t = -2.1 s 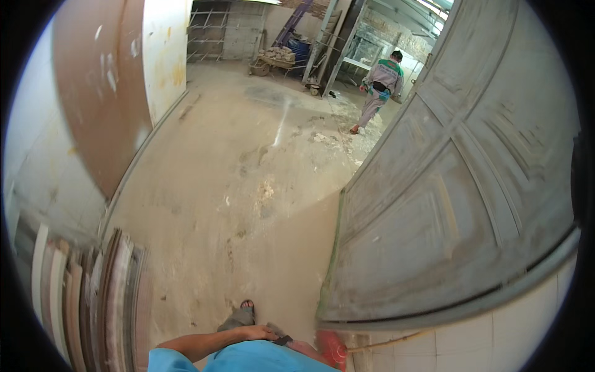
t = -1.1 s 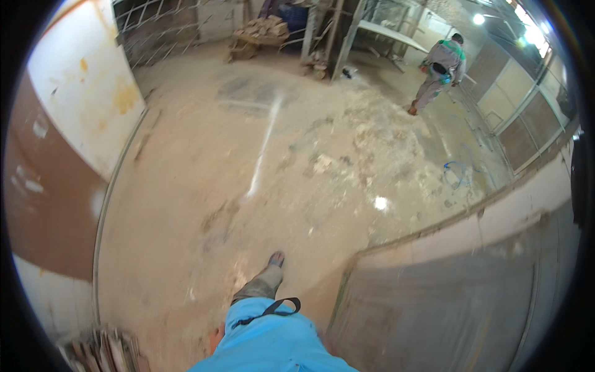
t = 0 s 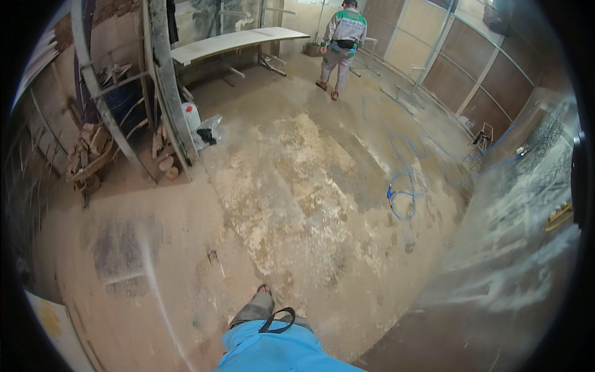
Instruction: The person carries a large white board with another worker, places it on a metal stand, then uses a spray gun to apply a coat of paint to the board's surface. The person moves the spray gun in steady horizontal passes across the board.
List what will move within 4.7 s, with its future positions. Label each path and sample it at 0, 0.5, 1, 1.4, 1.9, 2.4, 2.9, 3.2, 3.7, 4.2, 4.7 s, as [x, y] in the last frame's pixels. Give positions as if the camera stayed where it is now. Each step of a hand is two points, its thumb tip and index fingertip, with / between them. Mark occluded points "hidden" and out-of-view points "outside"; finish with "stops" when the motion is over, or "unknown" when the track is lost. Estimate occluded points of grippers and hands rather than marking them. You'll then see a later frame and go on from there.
large white board: [237, 41] [237, 41] [237, 41] [237, 41] [237, 41] [237, 41] [221, 29] [228, 25] [246, 20] [274, 26] [313, 30]
left hand: [224, 322]/[224, 325] [235, 201]/[237, 210] [238, 149]/[240, 153] [220, 104]/[221, 109] [198, 80]/[199, 84] [170, 58]/[170, 64] [171, 53]/[172, 60] [175, 52]/[175, 59] [202, 45]/[204, 53] [237, 48]/[239, 57] [286, 52]/[290, 61]
right hand: [326, 328]/[318, 333] [327, 192]/[325, 198] [306, 129]/[306, 134] [280, 114]/[282, 118] [256, 59]/[256, 63] [222, 54]/[221, 62] [206, 54]/[204, 58] [210, 53]/[209, 59] [237, 47]/[238, 54] [270, 60]/[272, 69] [326, 65]/[326, 73]

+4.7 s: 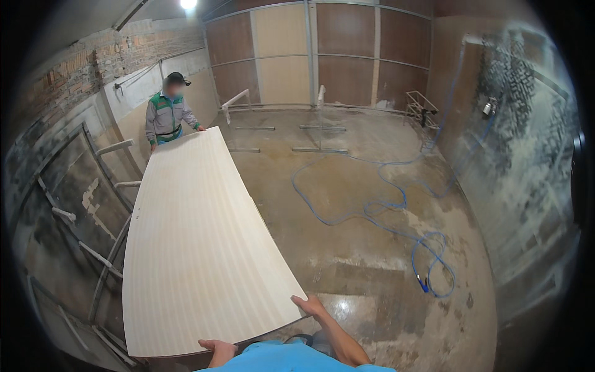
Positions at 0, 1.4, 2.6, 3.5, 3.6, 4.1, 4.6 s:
large white board: [195, 237] [323, 115] [326, 82] [309, 90] [312, 92] [318, 82] [318, 82]
left hand: [208, 331]/[225, 326] [367, 150]/[362, 151] [355, 96]/[353, 98] [340, 96]/[340, 100] [341, 97]/[341, 101] [342, 91]/[344, 98] [343, 90]/[345, 96]
right hand: [292, 298]/[298, 301] [371, 122]/[371, 128] [353, 88]/[354, 92] [337, 90]/[337, 93] [337, 91]/[338, 94] [338, 84]/[338, 87] [325, 84]/[320, 82]

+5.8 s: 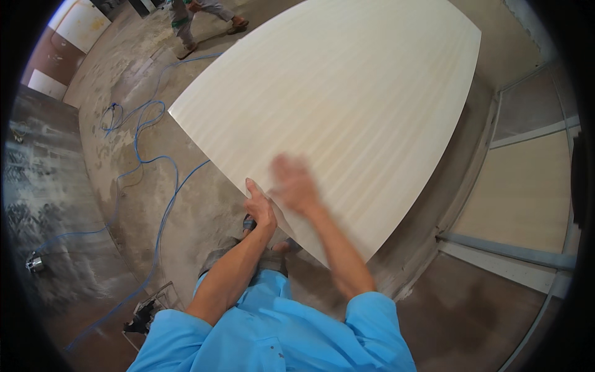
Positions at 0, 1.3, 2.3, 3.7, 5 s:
metal spray gun: [35, 263] [35, 263] [35, 263] [35, 263] [35, 251]
left hand: [247, 183]/[255, 187] [170, 290]/[176, 290] [139, 258]/[144, 258] unknown
right hand: [278, 192]/[282, 170] [218, 236]/[226, 240] [128, 165]/[133, 167] [72, 207]/[77, 205] [81, 233]/[85, 232]

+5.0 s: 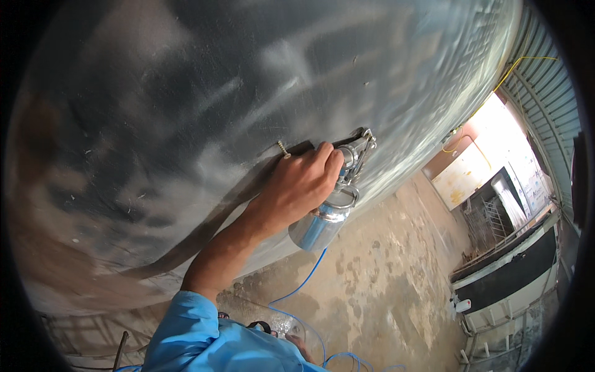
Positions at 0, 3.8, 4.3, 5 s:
right hand: [285, 327]/[283, 331] [263, 346]/[260, 350] [264, 348]/[260, 351] [277, 354]/[273, 356]

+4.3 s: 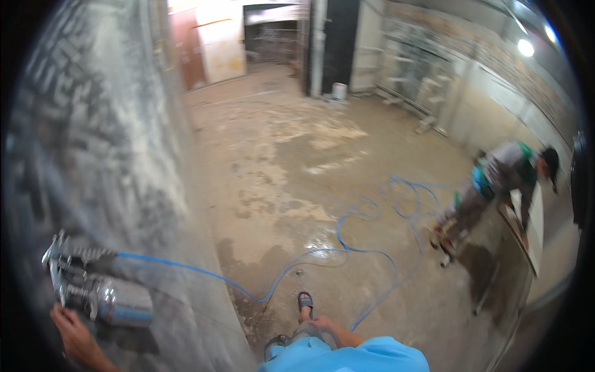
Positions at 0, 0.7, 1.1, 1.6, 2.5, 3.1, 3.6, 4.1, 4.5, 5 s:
metal spray gun: [98, 290] [98, 290] [98, 290] [98, 290] [98, 290] [107, 290] [121, 226] [302, 263] [339, 244] [383, 251]
right hand: [305, 323]/[311, 324] [312, 315]/[316, 316] [366, 296]/[365, 301] [393, 304]/[390, 309] [333, 300]/[338, 301] [101, 254]/[97, 245] [145, 212]/[139, 200] [315, 267]/[316, 266] [350, 252]/[351, 243] [421, 235]/[391, 234]

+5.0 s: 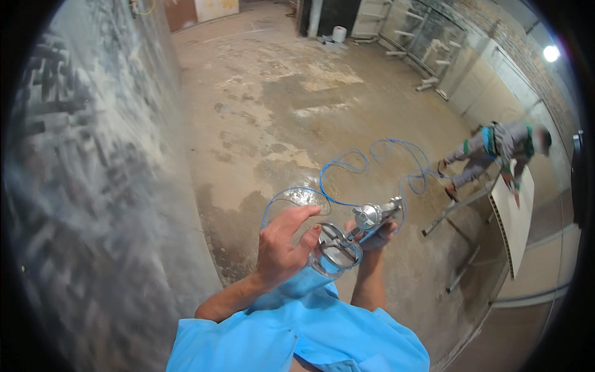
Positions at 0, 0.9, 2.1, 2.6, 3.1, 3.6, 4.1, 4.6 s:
metal spray gun: [349, 238] [262, 237] [342, 205] [406, 192] [305, 232] [297, 185] [291, 202] [258, 226]
left hand: [319, 227]/[317, 209] [318, 235]/[342, 226] [290, 167]/[287, 168] [221, 252]/[220, 257] [214, 165]/[216, 168] [243, 122]/[242, 126] [291, 99]/[289, 103] [262, 98]/[259, 100]
right hand: [400, 229]/[362, 221] [367, 234]/[335, 233] [430, 192]/[423, 182] [402, 165]/[411, 156] [311, 195]/[322, 199] [308, 152]/[316, 158] [295, 159]/[302, 167] [269, 171]/[266, 176]

